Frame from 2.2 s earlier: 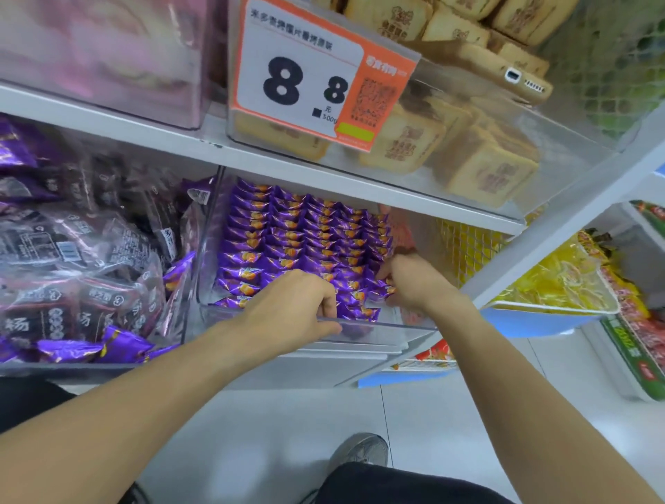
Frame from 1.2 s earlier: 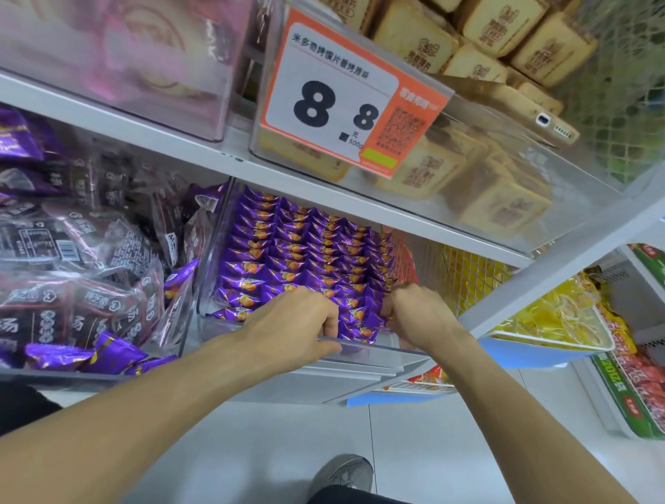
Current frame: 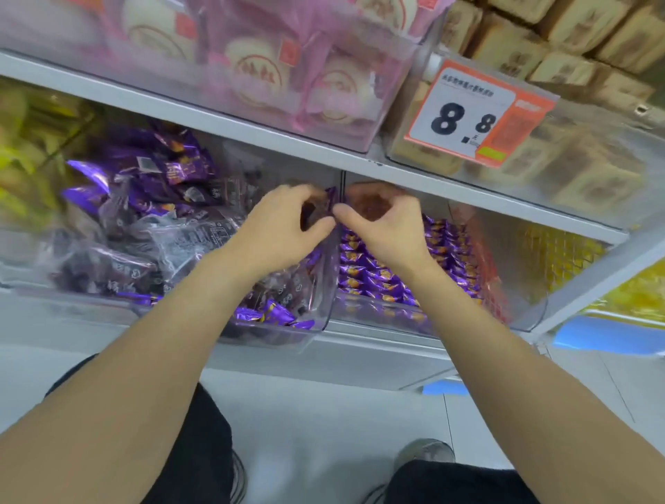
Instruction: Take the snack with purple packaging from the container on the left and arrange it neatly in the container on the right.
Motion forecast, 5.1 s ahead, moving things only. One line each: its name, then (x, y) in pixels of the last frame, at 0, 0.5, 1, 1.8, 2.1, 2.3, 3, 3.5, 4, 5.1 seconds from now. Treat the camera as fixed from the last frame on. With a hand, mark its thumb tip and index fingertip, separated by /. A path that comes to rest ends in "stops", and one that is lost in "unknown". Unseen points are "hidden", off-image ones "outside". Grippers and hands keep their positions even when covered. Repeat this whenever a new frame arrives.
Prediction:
purple snack packet: (329, 197) (329, 197) (310, 228) (182, 202) (161, 218) (161, 217) (316, 263) (400, 311) (405, 325) (478, 268)
purple snack packet: hidden hidden hidden hidden hidden (183, 174) (373, 288) (474, 313) (460, 314) (495, 265)
left hand: (334, 220)/(327, 205) (318, 245)/(323, 224) (309, 255)/(310, 254) (193, 208)/(185, 217) (147, 210)/(158, 215) (146, 209)/(154, 213) (326, 284)/(325, 256) (431, 318)/(431, 306) (438, 292)/(442, 309) (453, 321)/(449, 301)
right hand: (337, 209)/(346, 201) (317, 209)/(320, 196) (300, 215)/(297, 208) (237, 194)/(232, 184) (181, 186)/(180, 160) (180, 184)/(182, 163) (362, 312)/(352, 286) (473, 319)/(453, 304) (460, 330)/(458, 315) (489, 282)/(498, 258)

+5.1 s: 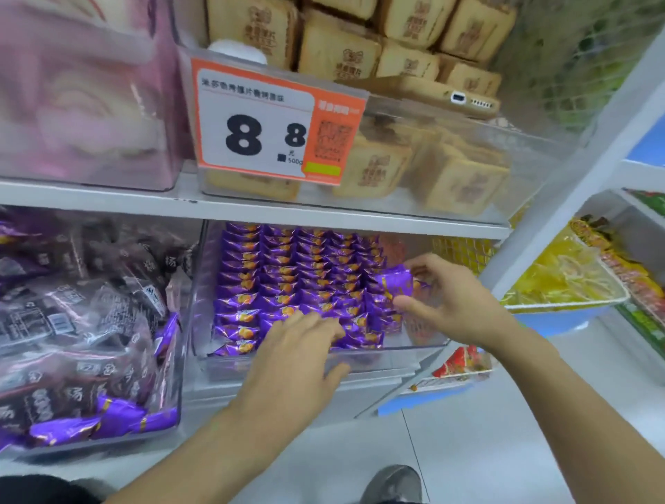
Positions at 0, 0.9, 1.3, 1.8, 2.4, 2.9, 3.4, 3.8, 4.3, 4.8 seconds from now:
purple snack packet: (389, 283) (392, 329) (386, 335) (376, 328) hidden hidden hidden hidden hidden hidden
purple snack packet: (396, 281) (397, 331) (390, 336) (380, 330) hidden hidden hidden hidden hidden hidden
purple snack packet: (120, 417) (120, 417) (120, 417) (120, 417) (120, 417) (110, 407) (89, 370) (137, 347) (181, 329) (201, 296)
purple snack packet: (64, 429) (64, 429) (64, 429) (64, 429) (64, 429) (63, 425) (68, 419) (79, 353) (129, 325) (139, 311)
left hand: (357, 360)/(351, 334) (330, 348)/(325, 351) (331, 350)/(324, 352) (330, 349)/(325, 354) (114, 338)/(112, 334) (38, 420)/(40, 404) (69, 407)/(45, 412) (50, 330)/(36, 345) (108, 331)/(147, 325) (147, 352)/(130, 282)
right hand: (392, 302)/(399, 272) (405, 341)/(386, 319) (402, 342)/(393, 335) (391, 342)/(389, 335) (206, 350)/(219, 336) (109, 422)/(97, 397) (120, 354)/(93, 329) (153, 323)/(176, 304) (208, 298)/(210, 292) (229, 294)/(243, 273)

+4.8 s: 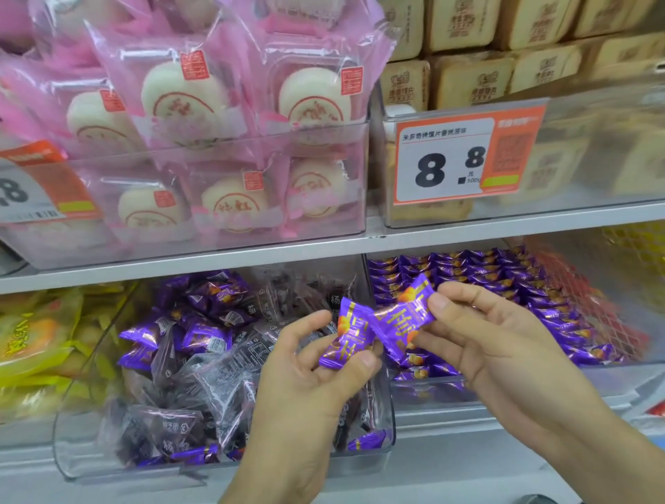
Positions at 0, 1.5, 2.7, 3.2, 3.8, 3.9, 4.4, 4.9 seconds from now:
purple snack packet: (403, 316) (411, 331) (381, 256) (383, 257) (382, 257) (383, 265) stops
purple snack packet: (350, 336) (391, 367) (383, 264) (384, 266) (383, 272) (380, 278) stops
left hand: (374, 367)/(339, 312) (410, 366)/(398, 308) (396, 417)/(368, 369) (395, 419)/(368, 370) (394, 424)/(371, 360) (398, 424)/(370, 366) (286, 418)/(280, 372) (357, 398)/(360, 367)
right hand: (437, 308)/(429, 293) (420, 365)/(397, 317) (386, 268)/(383, 239) (386, 266)/(381, 246) (400, 254)/(396, 241) (401, 252)/(398, 244) (324, 389)/(317, 367) (362, 365)/(346, 356)

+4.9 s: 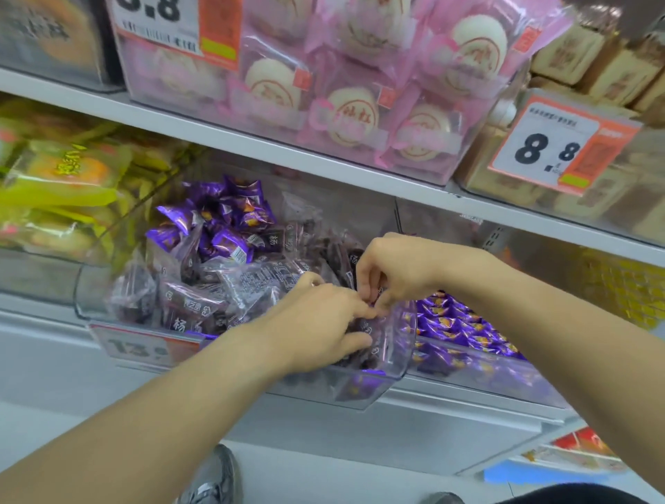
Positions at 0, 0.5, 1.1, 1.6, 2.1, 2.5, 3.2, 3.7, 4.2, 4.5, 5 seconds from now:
purple snack packet: hidden (365, 309) (371, 319) (334, 315) (315, 333) (315, 328) (354, 304) (366, 297) (361, 298) (374, 290) (392, 309)
purple snack packet: (372, 373) (372, 373) (372, 373) (372, 373) (372, 373) (365, 363) (392, 301) (424, 284) (427, 291) (412, 292) (411, 298)
left hand: (374, 335)/(378, 314) (359, 337)/(374, 311) (349, 338)/(370, 331) (351, 315)/(349, 311) (339, 317)/(323, 334) (339, 310)/(317, 327) (351, 260)/(376, 292) (388, 291)/(389, 298) (387, 326)/(377, 303) (392, 320)/(401, 295) (388, 281)/(406, 292)
right hand: (378, 314)/(367, 301) (375, 321)/(365, 294) (374, 308)/(386, 304) (366, 298)/(366, 298) (367, 364)/(348, 366) (352, 359)/(350, 359) (401, 270)/(391, 272) (436, 300)/(424, 279) (442, 308)/(423, 287) (426, 303)/(407, 289) (451, 325)/(410, 278)

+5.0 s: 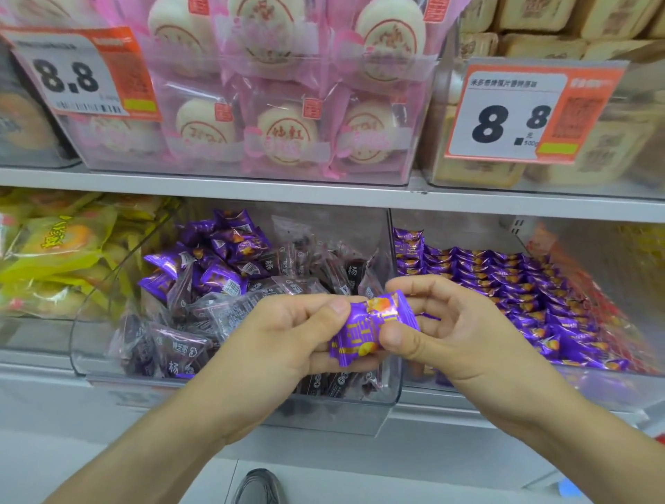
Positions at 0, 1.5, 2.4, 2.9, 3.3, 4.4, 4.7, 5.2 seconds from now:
purple snack packet: (354, 335) (408, 258) (405, 257) (404, 257) hidden hidden hidden hidden
purple snack packet: (378, 318) (412, 265) (409, 263) (409, 263) hidden hidden hidden hidden
purple snack packet: hidden hidden hidden hidden hidden (286, 259) (408, 257) (429, 263)
purple snack packet: hidden hidden hidden hidden hidden (330, 258) (445, 267) (485, 288)
left hand: (348, 303)/(378, 310) (416, 355)/(405, 329) (415, 353)/(404, 328) (412, 354)/(405, 325) (263, 291)/(257, 273) (275, 266)/(286, 244) (396, 243)/(398, 244) (440, 299)/(441, 254)
right hand: (393, 357)/(380, 293) (408, 262)/(425, 246) (413, 262)/(417, 254) (413, 257)/(421, 249) (339, 268)/(346, 267) (332, 266)/(311, 270) (449, 267)/(418, 263) (483, 265)/(462, 288)

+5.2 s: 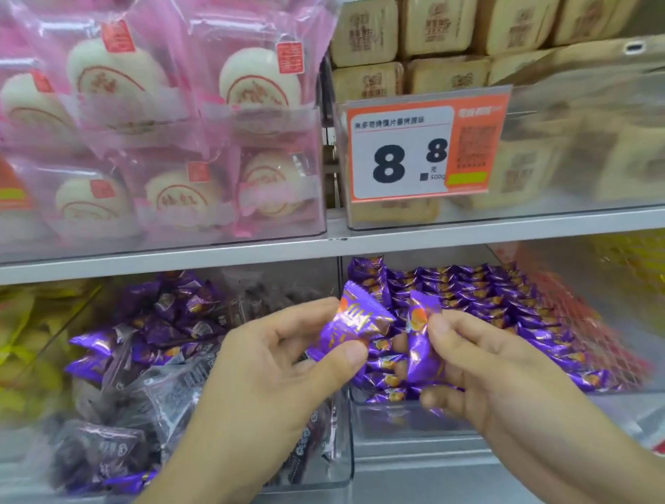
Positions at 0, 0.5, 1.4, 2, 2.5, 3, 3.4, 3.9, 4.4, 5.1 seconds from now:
purple snack packet: (350, 322) (352, 337) (373, 334) (384, 365) (392, 358) (391, 352) (377, 298) (370, 310) (367, 312) hidden
purple snack packet: (422, 338) (441, 345) (482, 362) (441, 355) (431, 354) (411, 356) (387, 295) (376, 313) (372, 316) hidden
left hand: (364, 366)/(364, 308) (385, 359)/(385, 316) (391, 340)/(409, 341) (389, 323)/(419, 336) (404, 352)/(437, 347) (412, 384)/(381, 314) (368, 371)/(346, 345) (364, 365)/(342, 347) (363, 371)/(344, 346) (251, 349)/(247, 335)

